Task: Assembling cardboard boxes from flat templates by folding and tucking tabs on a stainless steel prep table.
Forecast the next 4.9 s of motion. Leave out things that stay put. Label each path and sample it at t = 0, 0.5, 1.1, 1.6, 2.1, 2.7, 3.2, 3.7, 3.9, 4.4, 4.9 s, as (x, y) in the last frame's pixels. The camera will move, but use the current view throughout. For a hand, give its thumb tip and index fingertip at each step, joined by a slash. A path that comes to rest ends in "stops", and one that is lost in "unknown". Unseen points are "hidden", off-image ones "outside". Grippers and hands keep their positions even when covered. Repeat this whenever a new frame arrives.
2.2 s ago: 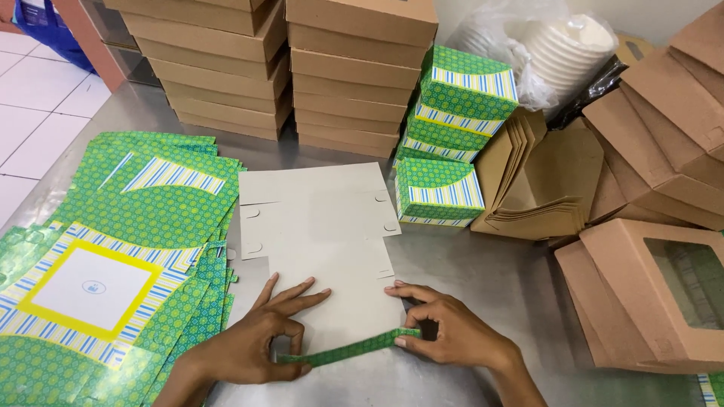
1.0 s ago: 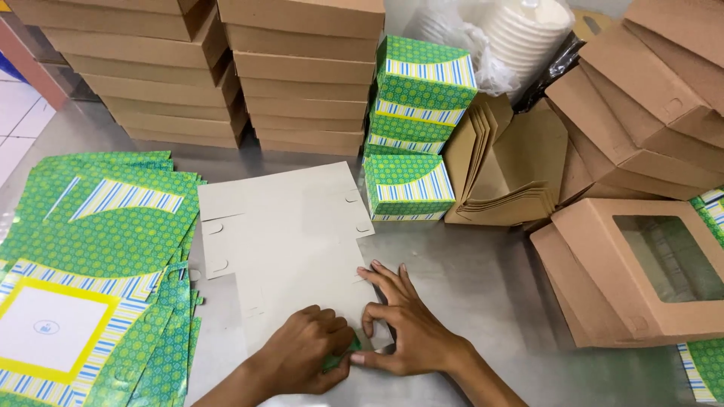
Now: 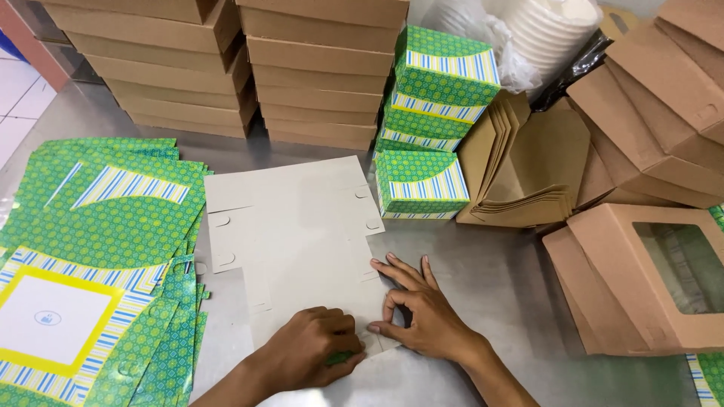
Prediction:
green patterned box template with gray underside: (302, 267) (302, 267) (304, 269) (304, 269) (305, 270) (305, 273) (297, 280) (300, 281) (297, 280) (297, 274) (296, 274)
left hand: (365, 356)/(352, 356) (367, 355)/(354, 354) (369, 355)/(354, 355) (369, 354)/(356, 355) (369, 355)/(355, 357) (319, 381)/(318, 336) (286, 398)/(290, 368) (298, 396)/(307, 363) (301, 379)/(304, 347) (297, 380)/(311, 308) outside/(314, 303)
right hand: (369, 329)/(392, 327) (368, 328)/(392, 323) (376, 355)/(397, 330) (369, 330)/(395, 326) (372, 339)/(395, 326) (368, 338)/(381, 324) (358, 353)/(338, 355) (306, 372)/(337, 353) stops

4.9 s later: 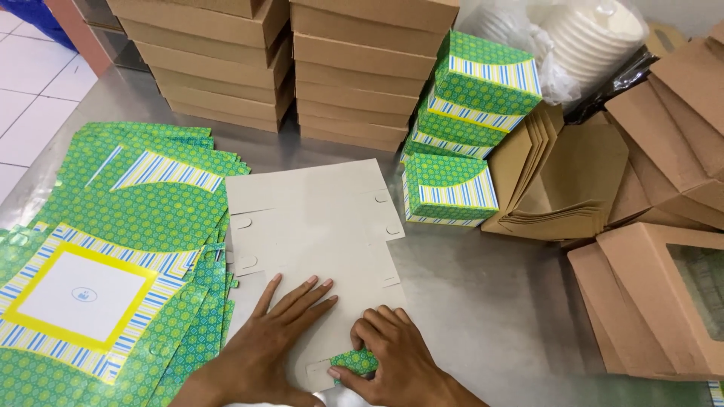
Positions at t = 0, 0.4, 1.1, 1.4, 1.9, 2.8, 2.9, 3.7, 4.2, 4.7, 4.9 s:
left hand: outside/(341, 301) (323, 387)/(336, 302) (321, 371)/(339, 311) (322, 385)/(339, 312) (326, 396)/(340, 308) (328, 386)/(313, 347) (331, 397)/(308, 350) outside/(311, 392) outside/(320, 395) (315, 403)/(316, 404) (320, 337)/(310, 347)
right hand: (329, 372)/(361, 351) (329, 371)/(361, 351) (330, 371)/(361, 351) (331, 370)/(361, 351) (332, 371)/(361, 351) (354, 365)/(371, 358) (366, 365)/(381, 355) (424, 360)/(417, 359) (425, 346)/(411, 368) (419, 343)/(402, 364) (422, 340)/(402, 359)

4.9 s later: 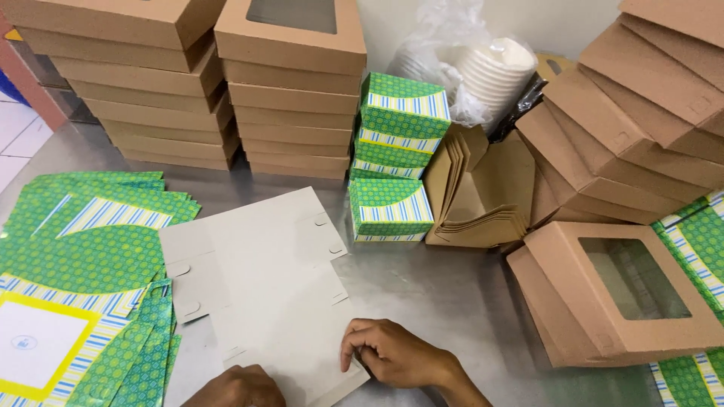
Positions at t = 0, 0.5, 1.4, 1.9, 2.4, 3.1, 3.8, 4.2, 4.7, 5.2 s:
left hand: (280, 367)/(272, 378) outside (355, 395)/(351, 366) (346, 379)/(348, 377) (356, 398)/(356, 380) (338, 354)/(329, 340) (342, 361)/(324, 349) (342, 363)/(328, 346) (340, 364)/(330, 348) (234, 393)/(228, 366)
right hand: (369, 351)/(349, 372) (394, 322)/(365, 323) (359, 317)/(350, 296) (354, 319)/(363, 330) (348, 323)/(347, 331) (353, 361)/(365, 320) (331, 309)/(362, 302) (337, 324)/(363, 304) (352, 356)/(362, 315) (336, 335)/(313, 314)

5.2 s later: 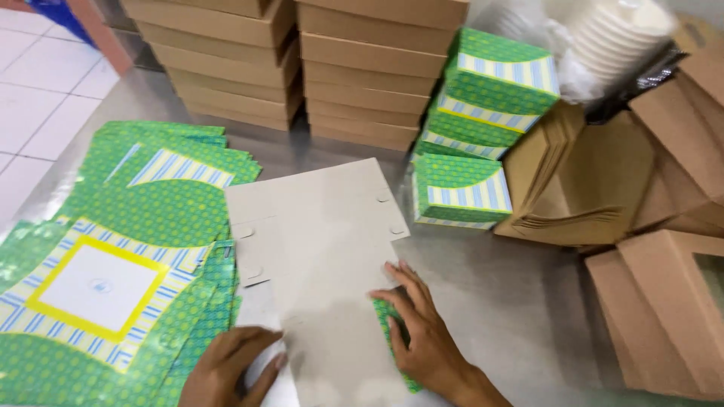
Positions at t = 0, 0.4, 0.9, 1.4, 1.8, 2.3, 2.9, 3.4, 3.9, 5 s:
left hand: (288, 362)/(283, 336) (284, 363)/(278, 354) (330, 382)/(280, 340) (326, 375)/(314, 335) (307, 356)/(322, 339) (324, 352)/(317, 297) (328, 364)/(318, 295) (316, 343)/(317, 297) outside/(323, 297) (304, 354)/(307, 341)
right hand: (391, 321)/(369, 296) (390, 333)/(355, 296) (390, 335)/(355, 299) (382, 336)/(345, 304) (347, 373)/(318, 341) (347, 372)/(319, 342) (346, 375)/(320, 344) (348, 377)/(321, 346) (349, 377)/(323, 345) (437, 308)/(406, 303)

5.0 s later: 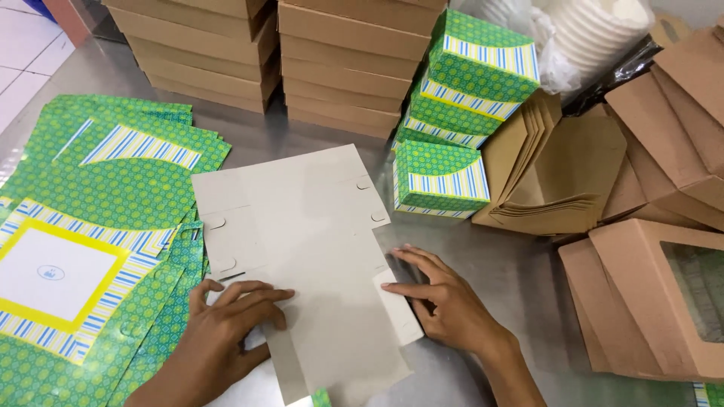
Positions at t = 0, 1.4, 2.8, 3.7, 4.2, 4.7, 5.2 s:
green patterned box template with gray underside: (311, 269) (341, 325) (341, 314) stops
left hand: (275, 343)/(278, 330) (317, 267)/(308, 225) (340, 238)/(335, 202) (374, 281)/(375, 240) stops
right hand: (412, 295)/(381, 290) (394, 291)/(405, 303) (398, 277)/(401, 252) (374, 263)/(383, 229) (383, 251)/(383, 231) (381, 296)/(380, 224) (381, 269)/(378, 223)

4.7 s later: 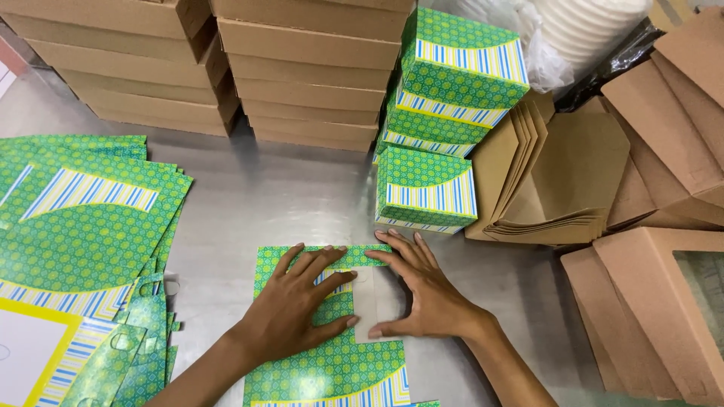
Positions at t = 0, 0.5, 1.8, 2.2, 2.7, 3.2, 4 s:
left hand: (358, 320)/(356, 276) (356, 320)/(357, 276) (285, 325)/(271, 258) (283, 287)/(268, 230) (280, 283)/(279, 249) (296, 287)/(284, 245) (282, 332)/(285, 218)
right hand: (368, 336)/(362, 253) (367, 305)/(361, 252) (367, 341)/(361, 253) (361, 340)/(330, 286) (359, 334)/(326, 288) (316, 358)/(292, 312) (315, 359)/(292, 316)

